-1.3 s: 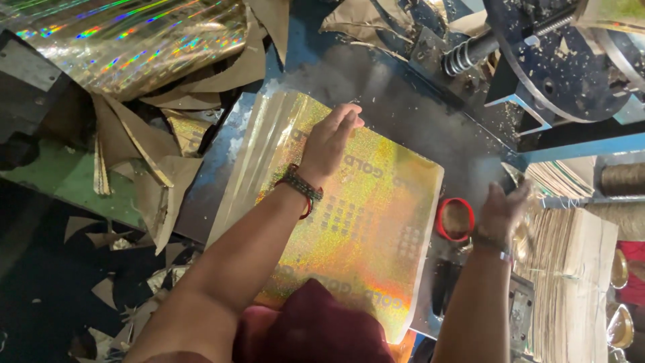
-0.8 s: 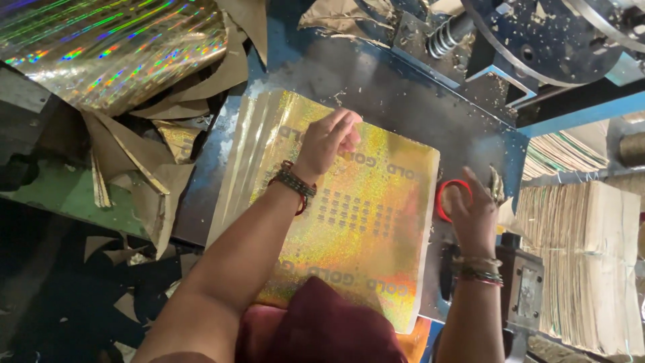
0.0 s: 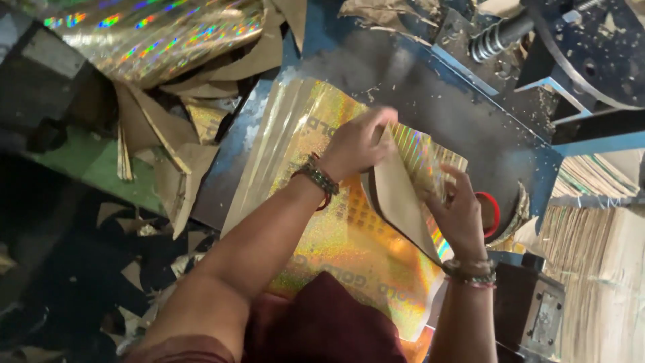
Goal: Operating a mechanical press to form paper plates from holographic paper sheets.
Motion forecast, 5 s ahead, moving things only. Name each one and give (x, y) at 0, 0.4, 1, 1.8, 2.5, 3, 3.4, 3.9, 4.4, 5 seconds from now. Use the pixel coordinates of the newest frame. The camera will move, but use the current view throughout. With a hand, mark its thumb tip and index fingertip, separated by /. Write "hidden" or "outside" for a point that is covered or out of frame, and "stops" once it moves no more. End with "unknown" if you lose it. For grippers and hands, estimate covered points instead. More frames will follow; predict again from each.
gold holographic paper sheets: (358, 212) (359, 209) (356, 209) (362, 205) (363, 205) (363, 203) (365, 204) (361, 209) (381, 206) (511, 232)
left hand: (393, 138)/(393, 130) (382, 138)/(393, 106) (392, 143)/(396, 99) (381, 131)/(382, 125) (393, 134)/(391, 124) (397, 138)/(388, 144) (397, 135)/(389, 142) (391, 126)/(377, 143) (388, 159)/(400, 118) (423, 207)/(420, 177)
right hand: (432, 193)/(448, 162) (456, 181)/(470, 160) (442, 185)/(448, 162) (423, 187)/(449, 147) (437, 184)/(460, 152) (445, 176)/(460, 152) (446, 178)/(451, 158) (430, 204)/(445, 167) (409, 262)/(427, 239) outside/(561, 358)

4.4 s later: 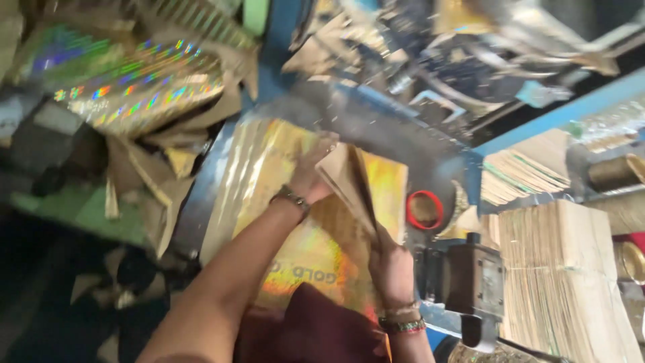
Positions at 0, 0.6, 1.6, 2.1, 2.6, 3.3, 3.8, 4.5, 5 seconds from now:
gold holographic paper sheets: (338, 207) (426, 191) (316, 181) (319, 180) (329, 189) (311, 192) (312, 192) (322, 175) (234, 85)
round gold paper plate: hidden hidden hidden hidden hidden (472, 15) (464, 12) (425, 45) (363, 262)
curved paper trim scrap: hidden hidden hidden (441, 76) (441, 76) (527, 109) (442, 191) stops
metal press control lever: (526, 350) (526, 350) outside outside hidden hidden hidden hidden outside
left hand: (334, 166)/(334, 131) (340, 171)/(335, 152) (265, 159)/(246, 162) (274, 158)/(251, 155) (269, 157)/(255, 155) (265, 158)/(253, 160) (263, 162)/(253, 164) (253, 152)/(245, 153) (217, 155)/(212, 158)
right hand: (370, 249)/(381, 226) (482, 298)/(487, 282) (543, 316)/(534, 301) (542, 301)/(532, 288) (518, 250)/(518, 241) (492, 130)/(498, 140) (489, 73)/(484, 44) (409, 130)/(410, 135) (403, 301)/(390, 274)

